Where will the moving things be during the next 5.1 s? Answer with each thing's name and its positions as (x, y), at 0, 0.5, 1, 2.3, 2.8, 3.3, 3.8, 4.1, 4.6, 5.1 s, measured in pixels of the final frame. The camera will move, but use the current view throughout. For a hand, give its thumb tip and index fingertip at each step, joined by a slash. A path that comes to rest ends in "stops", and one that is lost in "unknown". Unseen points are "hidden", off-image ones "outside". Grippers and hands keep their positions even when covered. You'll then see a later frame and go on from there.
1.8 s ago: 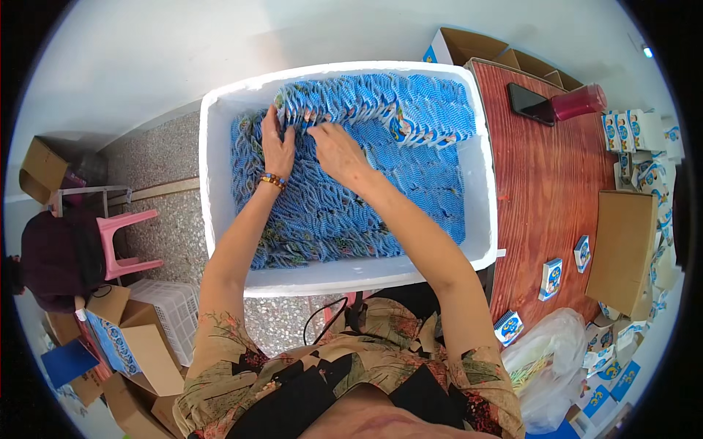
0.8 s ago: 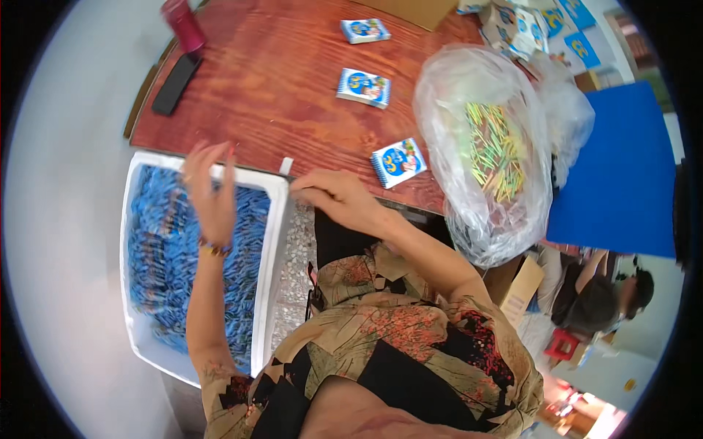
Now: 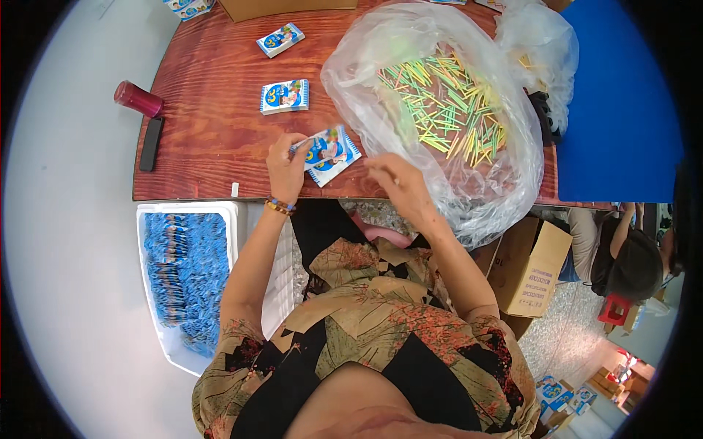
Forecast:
blue and white candy packet: (322, 148) (368, 160) (382, 160) (381, 46) (370, 45) (370, 46) (361, 59) (353, 82) (378, 120) (390, 133)
bunch of mostly pink candy sticks: hidden hidden hidden hidden hidden (389, 79) (385, 75) (397, 70) (441, 100) (453, 104)
left hand: (310, 144)/(304, 141) (350, 152)/(351, 148) (353, 146)/(361, 147) (352, 47)/(362, 49) (337, 48)/(347, 49) (339, 47)/(350, 51) (332, 65)/(343, 68) (321, 87)/(337, 84) (345, 126)/(363, 121) (360, 135)/(374, 136)
right hand: (372, 176)/(367, 168) (381, 154)/(379, 155) (398, 152)/(394, 155) (378, 30)/(379, 31) (364, 44)/(373, 29) (395, 76)/(403, 69) (392, 83)/(396, 70) (400, 77)/(404, 71) (431, 102)/(427, 105) (452, 93)/(450, 89)

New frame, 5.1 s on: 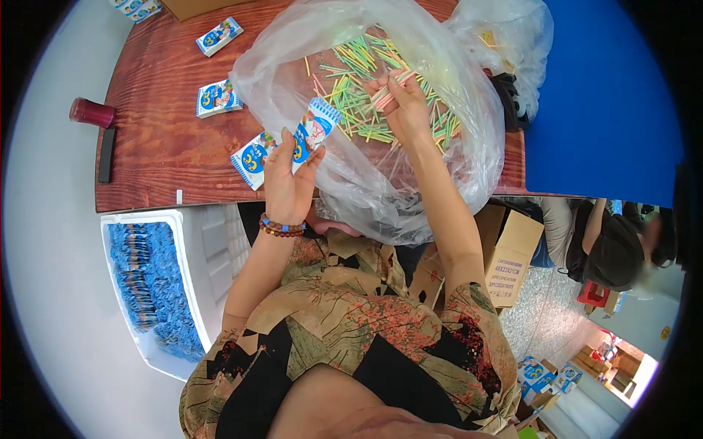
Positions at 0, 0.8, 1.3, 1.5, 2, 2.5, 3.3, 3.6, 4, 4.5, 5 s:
blue and white candy packet: (311, 132) (328, 138) (335, 135) (338, 132) (340, 126) (326, 102) (217, 119) stops
blue and white candy packet: (256, 159) (256, 159) (256, 159) (256, 159) (256, 159) (256, 159) (256, 159) (256, 159) (255, 156) (243, 162) (291, 151)
bunch of mostly pink candy sticks: (393, 90) (404, 106) (397, 114) (389, 112) (377, 102) hidden hidden hidden hidden hidden hidden
left hand: (283, 135)/(299, 135) (294, 132)/(306, 139) (302, 131)/(314, 133) (307, 129)/(318, 129) (313, 117)/(325, 116) (299, 107)/(314, 96) (207, 133)/(207, 126) (248, 152)/(235, 148) (248, 151)/(237, 155) (224, 154)/(228, 156) (273, 147)/(278, 142)
right hand: (392, 78)/(390, 74) (397, 101)/(398, 92) (387, 112)/(385, 105) (383, 112)/(381, 99) (373, 95)/(349, 80) (350, 91)/(342, 75) (217, 100)/(220, 95) (231, 95)/(229, 87) (261, 108)/(255, 101) (269, 150)/(269, 147) (309, 142)/(308, 144)

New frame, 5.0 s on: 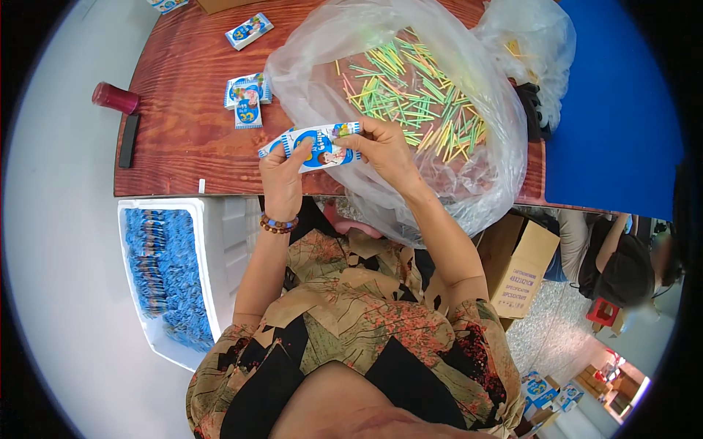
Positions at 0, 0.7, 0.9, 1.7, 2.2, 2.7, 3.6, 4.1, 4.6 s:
blue and white candy packet: (324, 146) (336, 141) (340, 154) (336, 11) (333, 12) (337, 27) (334, 120) (337, 119) (343, 113)
bunch of green and yellow candy sticks: hidden hidden hidden hidden hidden (401, 56) (431, 79) (418, 86) (398, 95)
left hand: (303, 141)/(309, 137) (306, 135)/(315, 134) (312, 142)/(322, 143) (309, 12)/(322, 11) (310, 14)/(320, 10) (313, 27)/(325, 23) (308, 115)/(322, 114) (306, 119)/(318, 118) (322, 110)/(334, 112)
right hand: (340, 139)/(339, 141) (356, 163)/(355, 146) (363, 175)/(353, 161) (359, 38)/(370, 27) (365, 31)/(364, 22) (395, 63)/(390, 65) (421, 72)/(404, 66) (408, 80)/(392, 71) (386, 91)/(368, 71)

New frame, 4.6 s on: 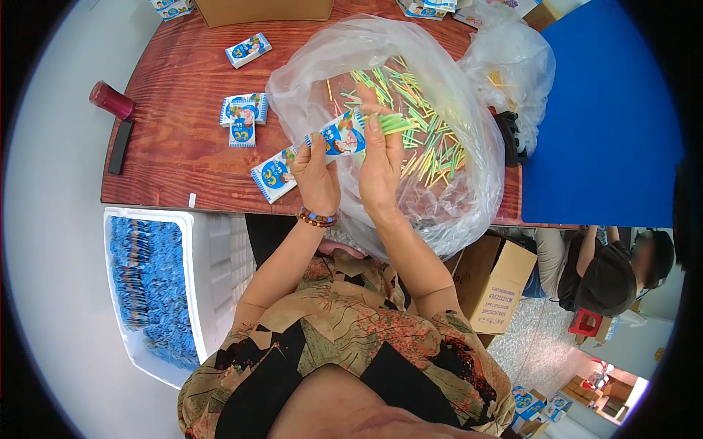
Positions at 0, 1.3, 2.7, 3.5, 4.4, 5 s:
blue and white candy packet: (336, 138) (363, 114) (247, 138) (242, 140) stops
blue and white candy packet: (276, 175) (276, 175) (276, 175) (269, 167) (307, 158) (330, 157)
left hand: (316, 134)/(327, 137) (346, 118)/(354, 108) (241, 160)/(225, 152) (255, 164)/(250, 169) (294, 154)/(294, 148) (298, 152)/(310, 152)
right hand: (378, 120)/(363, 101) (393, 115)/(387, 112) (253, 107)/(262, 110) (307, 138)/(311, 134) (323, 153)/(322, 147) (372, 146)/(365, 142)

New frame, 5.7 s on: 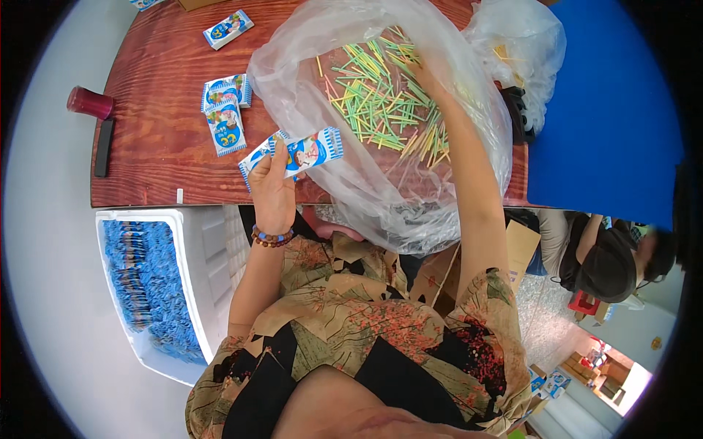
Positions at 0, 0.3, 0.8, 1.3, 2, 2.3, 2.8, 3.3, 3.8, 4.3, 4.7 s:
blue and white candy packet: (306, 153) (302, 151) (306, 149) (304, 149) (300, 151) (299, 152) (304, 154) (308, 150) (338, 126) (342, 128) (354, 119)
bunch of green and yellow candy sticks: hidden hidden hidden hidden (401, 64) (391, 57) (418, 63) (409, 86) (410, 87) (417, 99) (386, 102)
left hand: (278, 145)/(290, 144) (271, 147)/(282, 144) (276, 146)/(285, 141) (276, 147)/(286, 143) (274, 148)/(282, 145) (273, 149)/(281, 144) (276, 152)/(286, 149) (280, 149)/(290, 148) (307, 126)/(323, 134) (313, 125)/(332, 128) (321, 116)/(338, 112)
right hand: (412, 60)/(416, 51) (405, 65)/(405, 47) (406, 64)/(410, 47) (415, 63)/(414, 57) (411, 75)/(413, 61) (402, 72)/(404, 60) (415, 76)/(415, 64) (395, 90)/(388, 89) (414, 78)/(401, 76) (415, 94)/(398, 87) (401, 94)/(377, 80)

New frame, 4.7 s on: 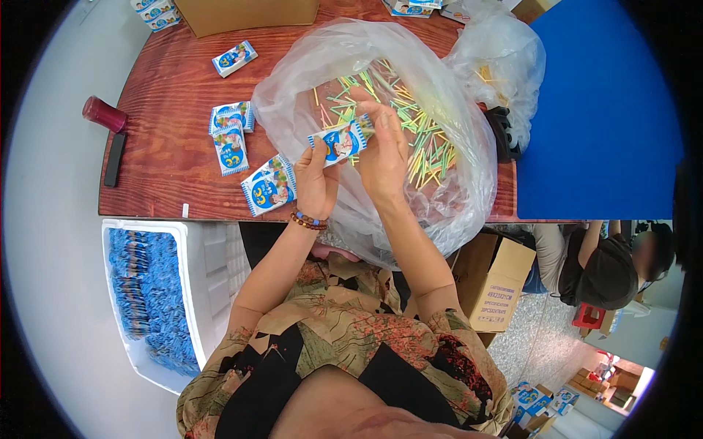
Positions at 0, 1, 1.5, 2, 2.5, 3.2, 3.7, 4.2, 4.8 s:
blue and white candy packet: (342, 142) (269, 148) (233, 153) (227, 152) (227, 152) (227, 152) hidden hidden hidden
large clear plastic bag of candy sticks: (382, 137) (382, 137) (382, 137) (382, 137) (382, 137) (380, 147) (395, 135) (405, 146) (410, 152)
left hand: (315, 141)/(330, 137) (270, 155)/(271, 145) (242, 185)/(228, 180) (252, 184)/(240, 185) (251, 170)/(229, 160) (337, 66)/(320, 41) (352, 26)/(351, 29) (387, 72)/(393, 71) (392, 41)/(400, 39)
right hand: (380, 117)/(361, 106) (267, 136)/(267, 132) (232, 144)/(235, 132) (277, 154)/(275, 145) (359, 126)/(360, 120) (434, 78)/(435, 73) (455, 77)/(459, 78) (482, 85)/(484, 86) (434, 92)/(446, 60)

